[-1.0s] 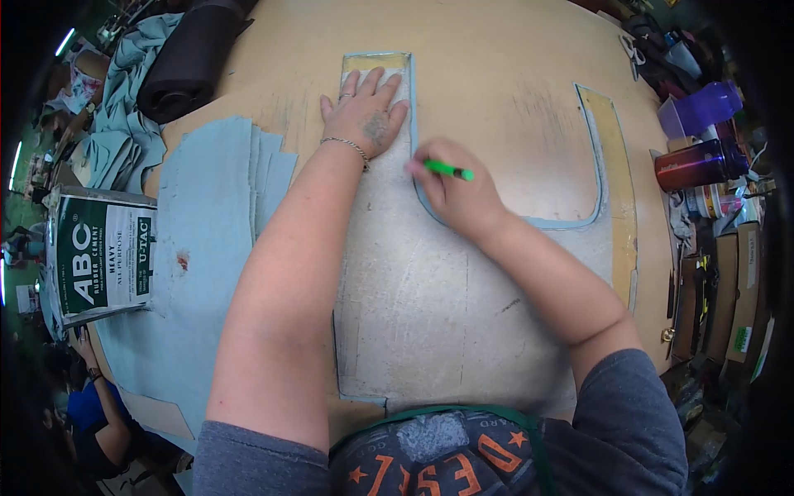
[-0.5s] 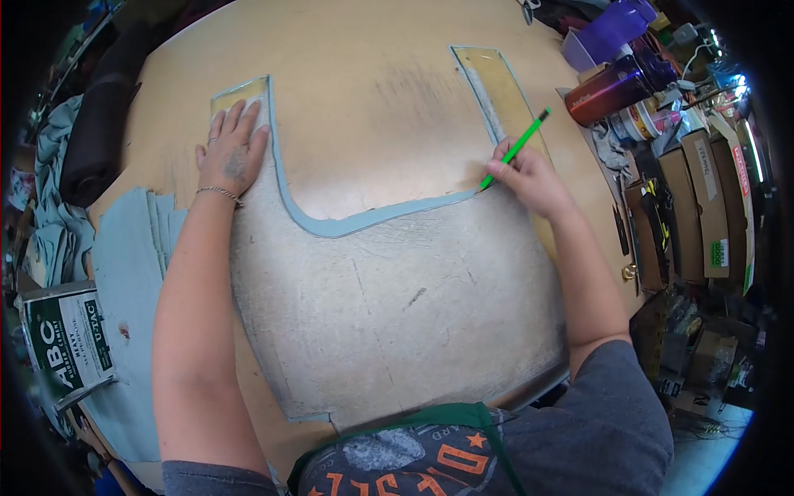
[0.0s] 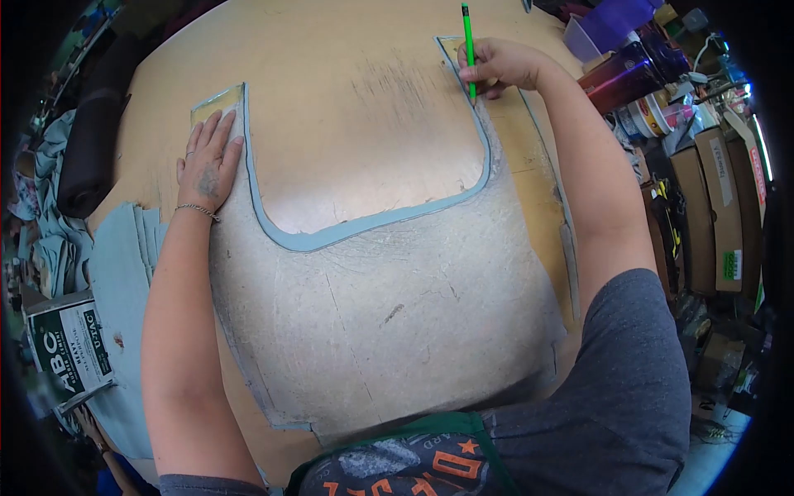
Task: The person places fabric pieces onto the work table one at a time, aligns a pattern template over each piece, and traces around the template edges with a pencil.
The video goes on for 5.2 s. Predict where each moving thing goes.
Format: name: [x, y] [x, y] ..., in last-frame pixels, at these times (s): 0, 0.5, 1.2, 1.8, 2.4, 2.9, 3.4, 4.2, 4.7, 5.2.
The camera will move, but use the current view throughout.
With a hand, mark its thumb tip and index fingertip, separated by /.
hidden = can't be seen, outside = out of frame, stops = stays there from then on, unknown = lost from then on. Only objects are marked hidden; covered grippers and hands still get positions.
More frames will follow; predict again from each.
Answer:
green pencil: [469, 52] [442, 8] [267, 50] [356, 232] [487, 168] [473, 40] [474, 6] [486, 14] [526, 36] [566, 118]
right hand: [459, 76]/[469, 73] [433, 9]/[439, 9] [240, 68]/[253, 66] [317, 250]/[327, 240] [458, 190]/[463, 186] [460, 61]/[462, 61] [455, 5]/[457, 11] [467, 17]/[471, 21] [503, 36]/[510, 35] [549, 115]/[557, 115]

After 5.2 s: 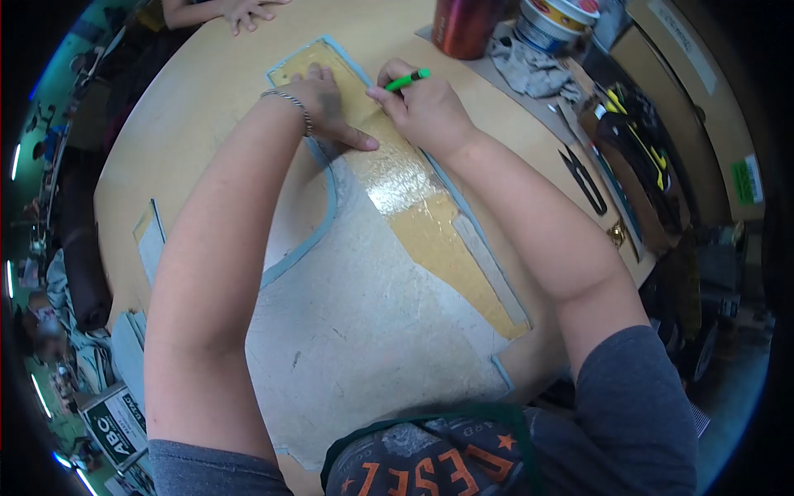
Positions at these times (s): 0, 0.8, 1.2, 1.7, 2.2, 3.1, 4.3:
green pencil: [402, 82] [531, 186] [362, 23] [410, 101] [579, 396] [491, 249] [518, 294]
U-shaped pattern template: [310, 329] [310, 329] [310, 329] [310, 329] [310, 329] [326, 379] [405, 368]
light blue U-shaped fabric piece: [292, 259] [292, 259] [292, 259] [292, 259] [292, 259] [292, 259] [304, 360]
left hand: [367, 152]/[318, 71] [366, 151]/[319, 81] [370, 155]/[318, 75] [368, 153]/[319, 79] [371, 153]/[326, 79] [227, 415]/[230, 411] [267, 431]/[248, 433]
right hand: [373, 95]/[389, 87] [486, 175]/[493, 165] [331, 31]/[345, 28] [381, 97]/[394, 95] [558, 379]/[566, 382] [484, 282]/[503, 261] [522, 316]/[538, 297]

